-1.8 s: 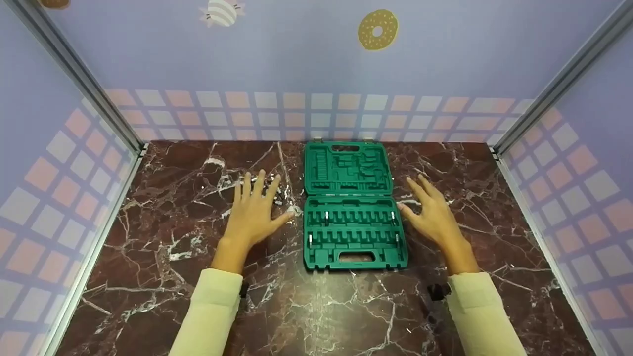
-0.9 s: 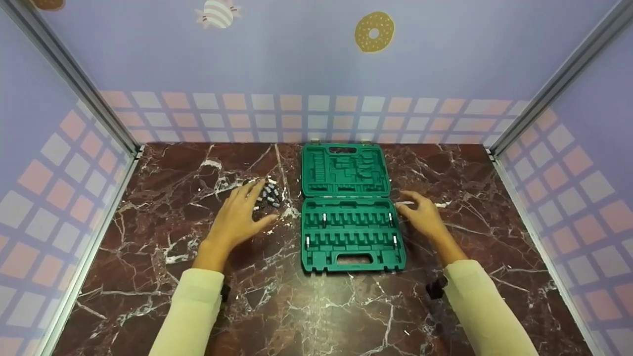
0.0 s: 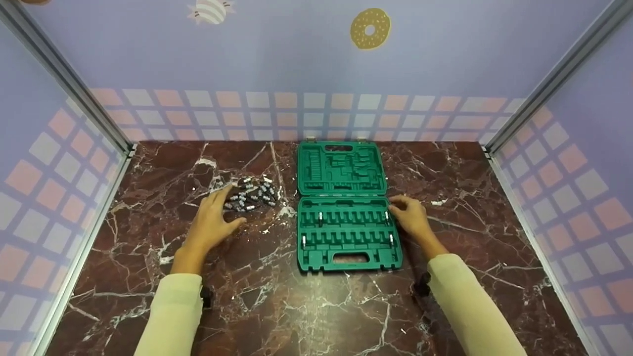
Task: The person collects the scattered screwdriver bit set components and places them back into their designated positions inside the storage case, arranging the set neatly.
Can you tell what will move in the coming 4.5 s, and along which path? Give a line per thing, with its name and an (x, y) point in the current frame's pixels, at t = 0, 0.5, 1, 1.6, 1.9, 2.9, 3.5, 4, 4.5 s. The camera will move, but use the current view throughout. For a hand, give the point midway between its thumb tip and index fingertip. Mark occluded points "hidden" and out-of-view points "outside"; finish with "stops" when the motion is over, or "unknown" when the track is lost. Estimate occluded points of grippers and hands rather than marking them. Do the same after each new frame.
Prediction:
chrome socket with black bit: (228, 207) (228, 207) (228, 207) (227, 207) (228, 208) (240, 208) (260, 211) (278, 211) (294, 213)
left hand: (235, 197) (227, 201) (228, 202) (228, 204) (227, 204) (240, 204) (260, 208) (278, 207) (293, 207)

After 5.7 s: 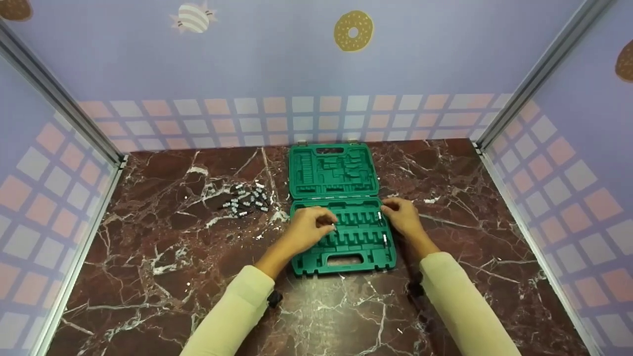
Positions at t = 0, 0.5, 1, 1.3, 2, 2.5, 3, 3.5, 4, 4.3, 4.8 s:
chrome socket with black bit: (333, 227) (351, 233) (363, 234) (369, 236) (376, 239) stops
left hand: (333, 221) (350, 226) (363, 227) (366, 228) (374, 230) (373, 226) (372, 225) (371, 225) (364, 223) (355, 221) (326, 215)

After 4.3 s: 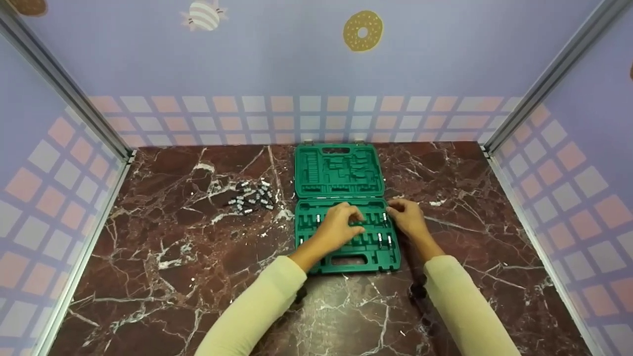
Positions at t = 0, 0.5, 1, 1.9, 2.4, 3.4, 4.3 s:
chrome socket with black bit: (246, 212) (246, 212) (246, 212) (246, 212) (247, 211) (251, 208) (279, 211)
left hand: (360, 222) (331, 215) (299, 211) (251, 207) (249, 206) (251, 205) (279, 206)

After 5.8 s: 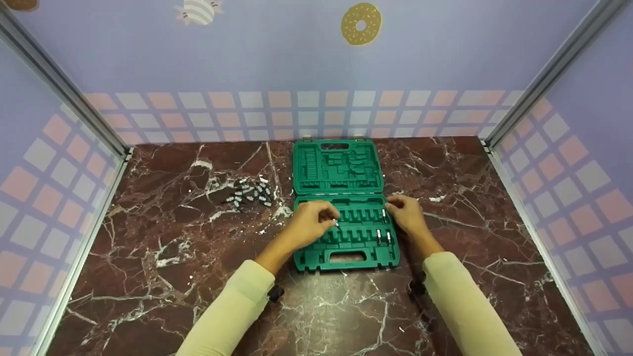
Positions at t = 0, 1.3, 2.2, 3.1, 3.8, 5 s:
chrome socket with black bit: (335, 223) (366, 233) stops
left hand: (335, 216) (366, 226) (370, 226) (368, 224) (368, 223) (316, 217)

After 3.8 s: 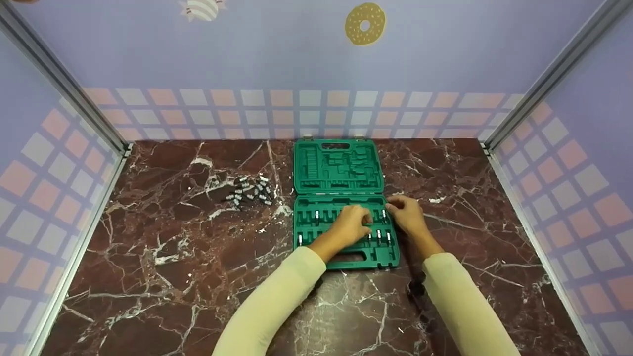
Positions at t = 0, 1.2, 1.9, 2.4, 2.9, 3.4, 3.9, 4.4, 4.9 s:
left hand: (368, 223) (317, 217) (254, 205) (231, 195) (225, 194) (226, 194) (226, 193) (225, 190) (235, 187)

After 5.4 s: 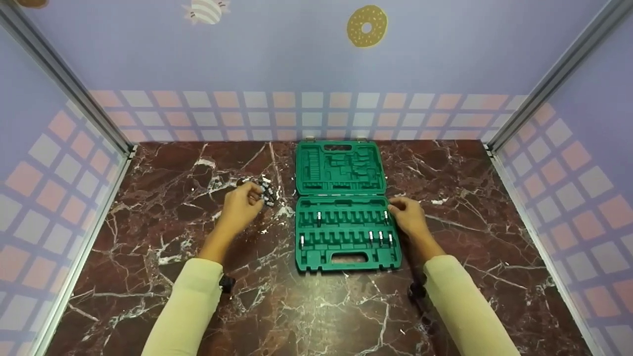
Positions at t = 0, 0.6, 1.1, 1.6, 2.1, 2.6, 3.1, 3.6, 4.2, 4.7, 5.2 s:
chrome socket with black bit: (262, 199) (293, 205) (315, 209) (337, 217) (350, 226) (357, 231) (361, 234) stops
left hand: (260, 193) (290, 200) (314, 205) (337, 215) (348, 222) (354, 226) (359, 227) stops

